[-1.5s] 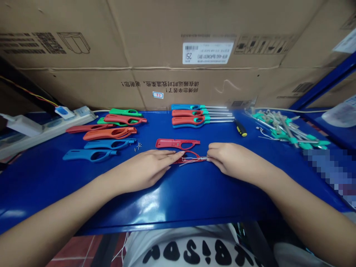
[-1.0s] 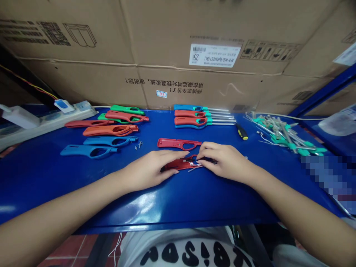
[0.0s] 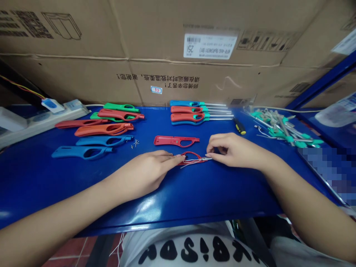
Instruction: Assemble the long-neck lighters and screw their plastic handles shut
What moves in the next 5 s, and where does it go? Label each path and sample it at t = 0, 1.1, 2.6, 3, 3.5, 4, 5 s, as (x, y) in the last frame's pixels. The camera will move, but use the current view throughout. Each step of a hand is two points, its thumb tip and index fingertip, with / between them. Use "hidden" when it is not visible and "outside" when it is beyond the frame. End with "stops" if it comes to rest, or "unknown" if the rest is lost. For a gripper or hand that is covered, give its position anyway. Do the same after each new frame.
metal lighter neck with wires: (220, 156) (213, 152) (218, 152) stops
green plastic trigger: hidden hidden hidden hidden hidden (257, 115) (212, 137)
left hand: (169, 167)/(186, 158) (177, 167)/(187, 161) (177, 169)/(186, 164) (175, 168)/(186, 165) (174, 168)/(185, 165) (176, 165)/(184, 161) (174, 165)/(182, 159)
right hand: (208, 155)/(208, 156) (198, 161)/(196, 160) (224, 126)/(217, 118) (276, 132)/(279, 130) (278, 133)/(285, 132) (253, 117)/(251, 108) (212, 135)/(213, 135)

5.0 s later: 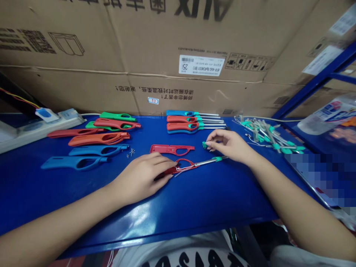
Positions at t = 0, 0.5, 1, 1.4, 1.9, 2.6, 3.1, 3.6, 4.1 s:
green plastic trigger: (206, 145) (203, 146) (183, 165) (181, 168) (180, 168) (182, 169) (181, 170) stops
left hand: (170, 174)/(178, 167) (171, 173)/(179, 168) (173, 174)/(178, 169) (174, 177)/(178, 169) (173, 177)/(177, 170) (173, 179)/(183, 167) (168, 180)/(181, 166) (170, 179)/(180, 170) (170, 182)/(183, 175)
right hand: (206, 144)/(208, 144) (208, 149)/(209, 150) (192, 165)/(189, 169) (191, 168)/(190, 172) (192, 168)/(190, 172) (191, 173)/(187, 171) (190, 175)/(189, 173) (193, 171)/(192, 173) (192, 175)/(190, 175)

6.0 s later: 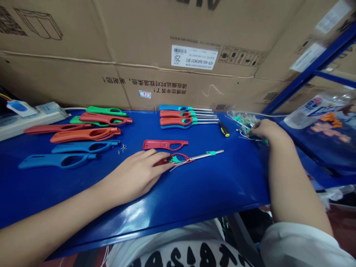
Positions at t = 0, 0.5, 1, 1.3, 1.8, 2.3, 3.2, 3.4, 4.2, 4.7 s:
clear plastic gas tank: hidden hidden (220, 117) (179, 146) (175, 162) (159, 155) (167, 162) stops
left hand: (164, 170)/(177, 165) (162, 169)/(177, 165) (164, 166)/(179, 158) (169, 157)/(176, 150) (175, 159)/(178, 157) (165, 146)/(164, 151) (171, 163)/(174, 168) stops

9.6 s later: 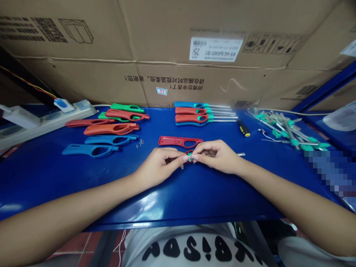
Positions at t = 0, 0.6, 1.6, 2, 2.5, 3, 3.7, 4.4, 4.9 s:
clear plastic gas tank: (183, 160) (183, 159) (179, 157) (177, 158) stops
left hand: (189, 158)/(186, 168) (189, 157)/(188, 167) (182, 160)/(181, 160) (182, 161)/(178, 160) (178, 163)/(182, 162) stops
right hand: (192, 158)/(192, 160) (192, 158)/(192, 158) (195, 156)/(193, 155) (194, 155)/(193, 154) (196, 154)/(192, 153) (196, 154)/(188, 151) (199, 173)/(182, 165) (198, 170)/(185, 165) (198, 171)/(185, 164)

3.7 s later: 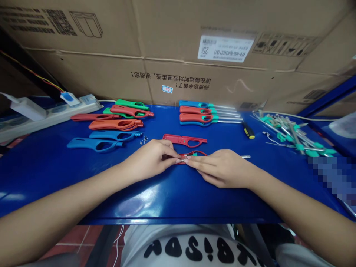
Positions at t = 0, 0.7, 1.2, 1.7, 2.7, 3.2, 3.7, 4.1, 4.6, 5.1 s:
left hand: (181, 161)/(184, 162) (182, 162)/(184, 161) (181, 161)/(184, 160) (182, 162)/(185, 160) (181, 161)/(185, 160) (186, 169)/(198, 163) (187, 168)/(199, 163) (184, 165)/(193, 162) (178, 158)/(180, 159) (176, 159)/(180, 159)
right hand: (202, 173)/(185, 164) (201, 170)/(188, 164) (201, 170)/(188, 163) (203, 165)/(189, 158) (203, 160)/(201, 162) (205, 159)/(201, 161) (204, 159)/(201, 161) (205, 159)/(203, 162) (205, 158)/(204, 160) (212, 147)/(198, 145)

